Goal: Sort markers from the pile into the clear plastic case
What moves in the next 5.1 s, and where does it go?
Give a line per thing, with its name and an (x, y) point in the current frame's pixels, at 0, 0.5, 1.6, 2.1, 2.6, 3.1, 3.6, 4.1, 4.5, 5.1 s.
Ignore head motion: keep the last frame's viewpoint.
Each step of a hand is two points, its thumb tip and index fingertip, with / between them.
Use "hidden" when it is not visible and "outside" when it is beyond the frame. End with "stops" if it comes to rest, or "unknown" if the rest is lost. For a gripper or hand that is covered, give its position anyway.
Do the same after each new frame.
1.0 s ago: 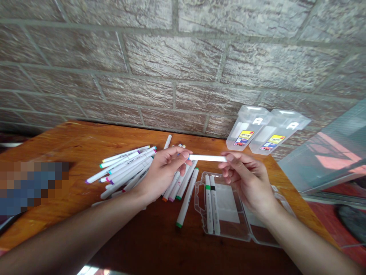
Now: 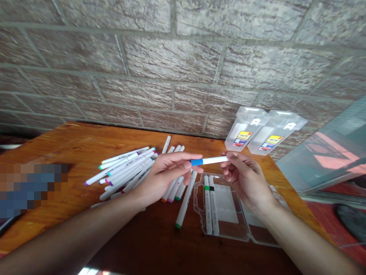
white marker with blue cap: (210, 160) (210, 162) (209, 160) (210, 161) (209, 160) (209, 161) (210, 164) (210, 174) (210, 177) (208, 173)
left hand: (192, 165)/(201, 157) (194, 165)/(202, 162) (193, 159)/(199, 155) (195, 164)/(200, 156) (194, 160)/(198, 158) (196, 161)/(196, 159) (197, 166)/(196, 161) (201, 174)/(200, 172) (199, 178)/(204, 178) (200, 172)/(201, 171)
right hand: (226, 152)/(223, 154) (225, 153)/(223, 154) (228, 154)/(225, 154) (228, 153)/(224, 155) (228, 153)/(225, 155) (228, 155)/(225, 158) (218, 164)/(218, 163) (207, 177)/(211, 176) (204, 180)/(212, 181) (206, 178)/(207, 175)

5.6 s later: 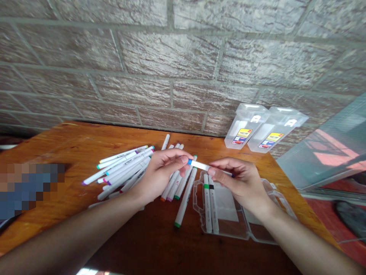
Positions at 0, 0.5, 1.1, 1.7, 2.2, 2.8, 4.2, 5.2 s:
white marker with blue cap: (206, 167) (203, 162) (203, 159) (203, 158) (203, 156) (206, 155) (209, 157) (208, 163)
left hand: (189, 158)/(193, 160) (184, 153)/(187, 155) (184, 150)/(184, 153) (183, 149)/(184, 153) (185, 150)/(186, 153) (186, 151)/(191, 150) (190, 158)/(197, 153) (198, 166)/(197, 161)
right hand: (208, 173)/(208, 168) (213, 168)/(212, 163) (223, 164)/(217, 157) (229, 161)/(220, 154) (223, 159)/(218, 153) (226, 149)/(221, 152) (227, 150)/(223, 152) (210, 168)/(216, 163)

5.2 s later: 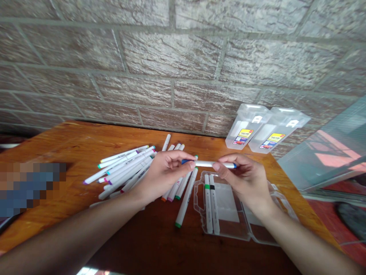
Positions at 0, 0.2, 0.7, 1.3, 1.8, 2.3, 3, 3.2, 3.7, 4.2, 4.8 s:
white marker with blue cap: (209, 163) (210, 170) (212, 174) (210, 173) (209, 167) (206, 160) (203, 159) (202, 159) (205, 157) stops
left hand: (199, 166)/(198, 161) (201, 171)/(200, 170) (201, 178)/(203, 178) (203, 174)/(200, 173) (200, 168)/(198, 165) (195, 158)/(194, 159) (192, 156)/(192, 158) (191, 155)/(192, 158) (189, 152)/(191, 154) (184, 150)/(191, 152) (184, 151)/(192, 152)
right hand: (211, 169)/(217, 164) (208, 173)/(214, 172) (205, 179)/(213, 177) (207, 177)/(210, 174) (210, 170)/(211, 166) (220, 161)/(217, 158) (224, 158)/(217, 155) (224, 158)/(216, 155) (226, 159)/(218, 155) (226, 160)/(218, 154) (230, 159)/(222, 153)

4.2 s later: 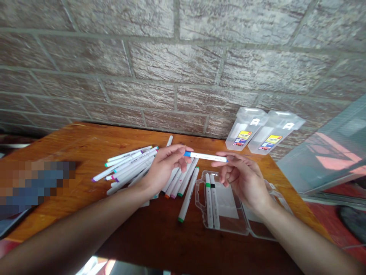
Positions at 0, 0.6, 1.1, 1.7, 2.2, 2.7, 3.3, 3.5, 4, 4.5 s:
white marker with blue cap: (206, 157) (206, 155) (209, 155) (212, 157) (213, 159) (214, 161) (213, 157) (213, 157) (212, 158) (209, 159)
left hand: (187, 149)/(193, 151) (187, 150)/(193, 151) (188, 153)/(199, 149) (194, 160)/(205, 154) (194, 161)/(203, 157) (196, 166)/(203, 159) (196, 158)/(201, 154) (196, 157)/(202, 155) (197, 160)/(199, 156) (198, 159)/(198, 158)
right hand: (226, 159)/(218, 154) (229, 158)/(222, 153) (231, 154)/(224, 152) (228, 151)/(224, 155) (227, 152)/(223, 158) (227, 152)/(222, 161) (230, 149)/(228, 160) (230, 149)/(228, 159) (229, 151)/(227, 160) (228, 154)/(224, 161)

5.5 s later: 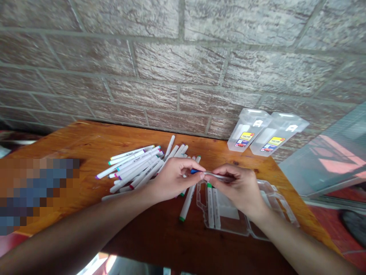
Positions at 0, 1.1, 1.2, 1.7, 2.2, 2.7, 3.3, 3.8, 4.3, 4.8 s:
white marker with blue cap: (212, 174) (204, 161) (204, 161) (202, 160) stops
left hand: (206, 175)/(206, 176) (191, 150)/(192, 154) (190, 150)/(191, 153) (187, 147)/(189, 150) stops
right hand: (206, 180)/(211, 179) (215, 167)/(212, 165) (215, 166)/(211, 164) (216, 171)/(209, 162) (213, 179)/(207, 166) (212, 179)/(205, 166) (213, 180)/(205, 167) (213, 181)/(206, 166) (215, 181)/(207, 165) (217, 176)/(209, 163)

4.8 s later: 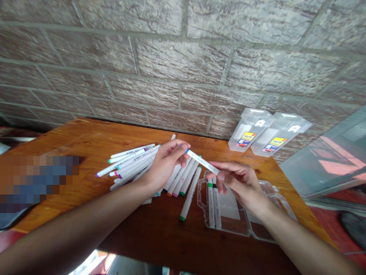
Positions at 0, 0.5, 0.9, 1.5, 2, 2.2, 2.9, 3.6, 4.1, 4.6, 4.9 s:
white marker with blue cap: (202, 162) (203, 162) (203, 162) (204, 162) (204, 162) (204, 162) (204, 161) (202, 162) (206, 176) stops
left hand: (190, 146)/(190, 150) (189, 146)/(190, 151) (190, 145)/(190, 151) (190, 146)/(190, 151) (191, 146)/(191, 151) (191, 146)/(191, 151) (191, 147)/(190, 151) (196, 150)/(197, 151) (207, 181)/(214, 174) (207, 180)/(214, 175) (207, 181)/(213, 177)
right hand: (219, 176)/(211, 163) (216, 173)/(210, 164) (216, 173)/(210, 164) (222, 168)/(211, 165) (222, 168)/(211, 166) (223, 168)/(211, 166) (221, 170)/(212, 160) (208, 176)/(205, 171) stops

